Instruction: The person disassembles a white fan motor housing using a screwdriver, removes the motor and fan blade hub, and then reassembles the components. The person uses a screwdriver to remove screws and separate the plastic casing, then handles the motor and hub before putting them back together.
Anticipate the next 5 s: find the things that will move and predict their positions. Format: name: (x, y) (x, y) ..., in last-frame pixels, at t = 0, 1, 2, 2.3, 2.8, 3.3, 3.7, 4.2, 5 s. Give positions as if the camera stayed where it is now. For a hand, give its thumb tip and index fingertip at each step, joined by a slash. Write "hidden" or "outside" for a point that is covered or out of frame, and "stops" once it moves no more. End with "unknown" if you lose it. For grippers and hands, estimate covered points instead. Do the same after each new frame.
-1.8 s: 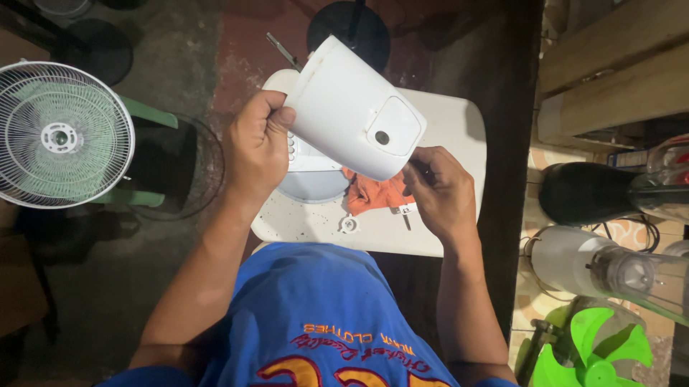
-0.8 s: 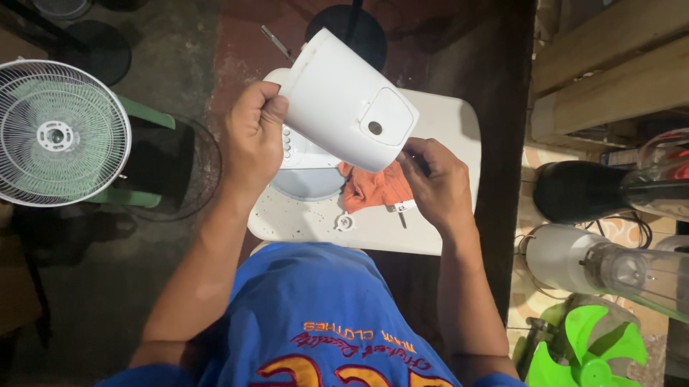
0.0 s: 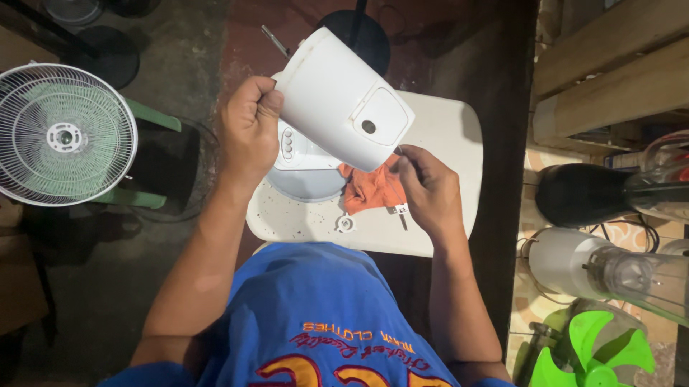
white plastic motor housing: (342, 100) (341, 99) (341, 98) (341, 97) (349, 100) (355, 111) (377, 124) (398, 143) (389, 195)
yellow-handled screwdriver: (396, 154) (401, 154) (407, 157) (406, 164) (415, 162) (419, 175) (431, 183) (432, 192) (435, 223)
left hand: (280, 91)/(279, 90) (279, 89)/(277, 90) (277, 88)/(279, 95) (275, 88)/(278, 96) (290, 104)/(286, 100) (300, 121)/(296, 114) (325, 140)/(322, 132) (368, 175)/(370, 154) (374, 199)/(378, 203)
right hand: (402, 156)/(397, 145) (407, 169)/(402, 150) (409, 171)/(407, 157) (389, 178)/(388, 150) (392, 164)/(391, 140) (398, 170)/(391, 155) (411, 177)/(404, 164) (417, 189)/(413, 182) (424, 217)/(420, 209)

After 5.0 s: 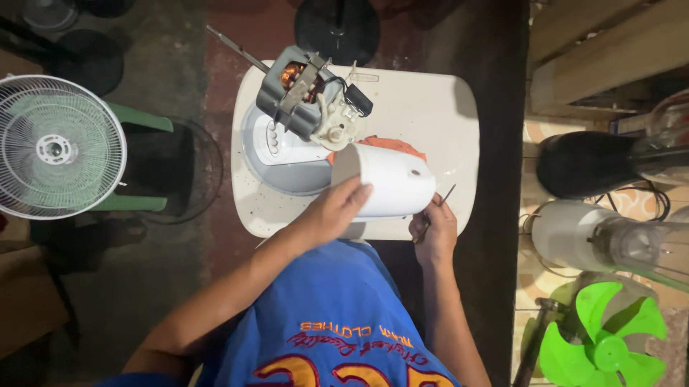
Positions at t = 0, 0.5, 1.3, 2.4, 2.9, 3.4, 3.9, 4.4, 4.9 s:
white plastic motor housing: (385, 182) (360, 187) (368, 182) (373, 142) (374, 133) (376, 132) (379, 134) (372, 136) (374, 141)
yellow-handled screwdriver: (434, 209) (420, 218) (411, 212) (395, 187) (386, 178) (374, 178) stops
round white slotted motor plate: (401, 193) (401, 193) (401, 193) (401, 193) (401, 193) (401, 193) (401, 193) (408, 190) (434, 168)
left hand: (368, 188)/(374, 191) (316, 150)/(340, 154) (338, 162)/(348, 168) (380, 179)/(385, 165) (378, 166)/(379, 143) (374, 162)/(374, 140) (370, 169)/(370, 143) (354, 170)/(362, 154) (351, 175)/(357, 159)
right hand: (425, 202)/(420, 193) (402, 217)/(395, 198) (415, 193)/(405, 177) (399, 164)/(385, 167) (383, 176)/(385, 171) (380, 179)/(386, 174) (388, 200)/(387, 196) (413, 182)/(414, 184) (442, 183)/(443, 182)

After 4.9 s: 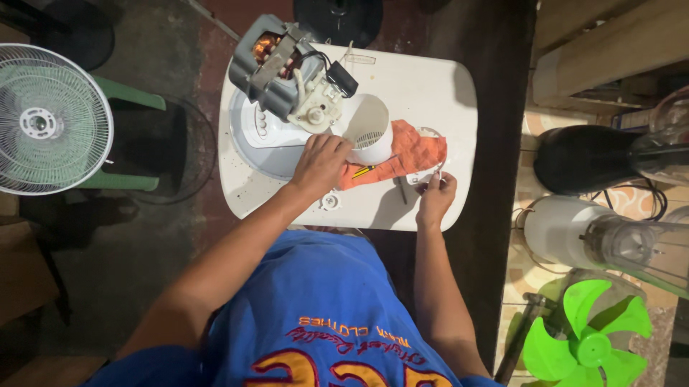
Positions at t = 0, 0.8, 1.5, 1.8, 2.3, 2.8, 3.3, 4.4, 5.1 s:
round white slotted motor plate: (426, 158) (458, 157) (421, 154) (382, 194) (277, 166) outside outside (256, 28) (229, 25)
grey fan motor with shaft: (276, 67) (276, 67) (276, 67) (276, 67) (276, 67) (276, 67) (276, 60) (266, 51) (261, 49)
left hand: (343, 163)/(349, 147) (350, 168)/(361, 147) (393, 170)/(394, 133) (356, 203)/(369, 173) (246, 197)/(215, 138) (146, 17)/outside (194, 28)/outside (239, 92)/(239, 27) (221, 81)/(224, 33)
right hand: (436, 174)/(437, 173) (454, 182)/(460, 181) (418, 169)/(425, 151) (377, 177)/(382, 151) (339, 151)/(341, 130) (296, 110)/(346, 44) (274, 104)/(313, 34) (266, 97)/(308, 26) (261, 101)/(313, 18)

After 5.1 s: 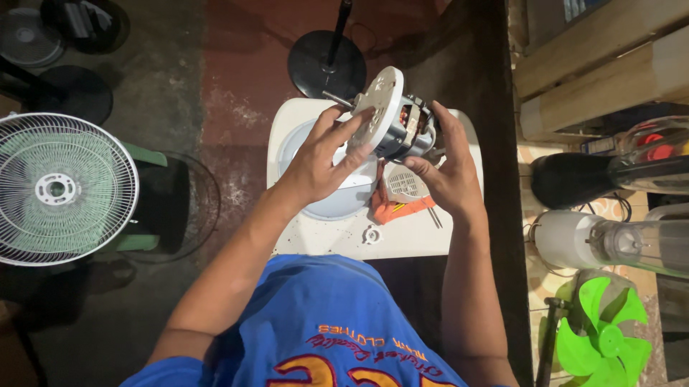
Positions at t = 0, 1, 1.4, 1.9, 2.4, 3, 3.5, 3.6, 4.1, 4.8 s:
grey fan motor with shaft: (407, 129) (411, 130) (411, 128) (411, 128) (413, 129) (415, 131) (413, 126) (415, 127) (414, 126) (421, 128)
left hand: (368, 152)/(363, 116) (377, 161)/(365, 107) (376, 157)/(364, 103) (359, 136)/(339, 92) (352, 117)/(343, 89) (359, 123)/(354, 101) (364, 108)/(354, 101) (366, 106)/(353, 97) (357, 117)/(351, 108) (343, 147)/(341, 143)
right hand: (401, 166)/(435, 105) (409, 164)/(450, 104) (423, 171)/(462, 120) (431, 167)/(465, 119) (426, 161)/(453, 116) (431, 160)/(451, 113) (431, 158)/(452, 113) (428, 158)/(448, 115) (428, 157)/(450, 114) (446, 169)/(462, 136)

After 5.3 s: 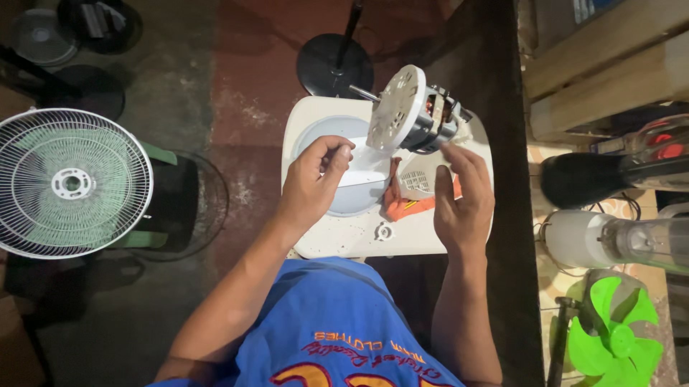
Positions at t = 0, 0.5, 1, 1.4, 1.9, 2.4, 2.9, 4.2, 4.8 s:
round white slotted motor plate: (397, 110) (397, 110) (397, 110) (397, 110) (397, 110) (397, 110) (384, 107) (382, 112) (382, 113)
left hand: (347, 152)/(350, 148) (345, 159)/(350, 157) (361, 162)/(365, 159) (374, 163)/(378, 158) (341, 138)/(345, 130) (352, 119)/(347, 108) (360, 126)/(356, 109) (363, 116)/(365, 112) (364, 124)/(362, 108)
right hand: (441, 169)/(444, 146) (425, 171)/(421, 157) (420, 173)/(416, 160) (427, 180)/(422, 167) (423, 177)/(418, 164) (413, 174)/(406, 159) (408, 174)/(402, 161) (397, 182)/(391, 170) (397, 180)/(391, 168)

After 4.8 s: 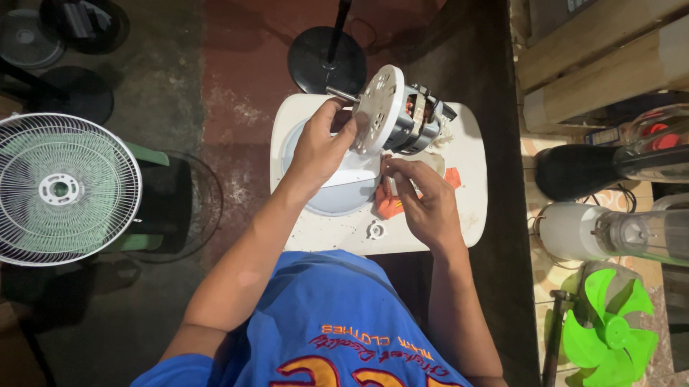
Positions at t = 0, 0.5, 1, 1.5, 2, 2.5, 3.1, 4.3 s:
round white slotted motor plate: (378, 110) (378, 112) (364, 100) (364, 98) (376, 97) (376, 98) (376, 102) (381, 93)
grey fan motor with shaft: (415, 121) (415, 121) (410, 113) (409, 111) (408, 109) (409, 108) (410, 111) (411, 100)
left hand: (359, 119)/(356, 102) (359, 124)/(362, 108) (307, 132)/(305, 125) (336, 153)/(337, 146) (345, 119)/(350, 99) (356, 128)/(352, 106) (357, 126)/(354, 111) (359, 105)/(358, 99)
right hand: (396, 175)/(388, 163) (425, 142)/(467, 107) (375, 125)/(388, 76) (378, 129)/(393, 80) (365, 128)/(387, 77) (360, 126)/(386, 75) (359, 126)/(389, 76) (348, 136)/(392, 71)

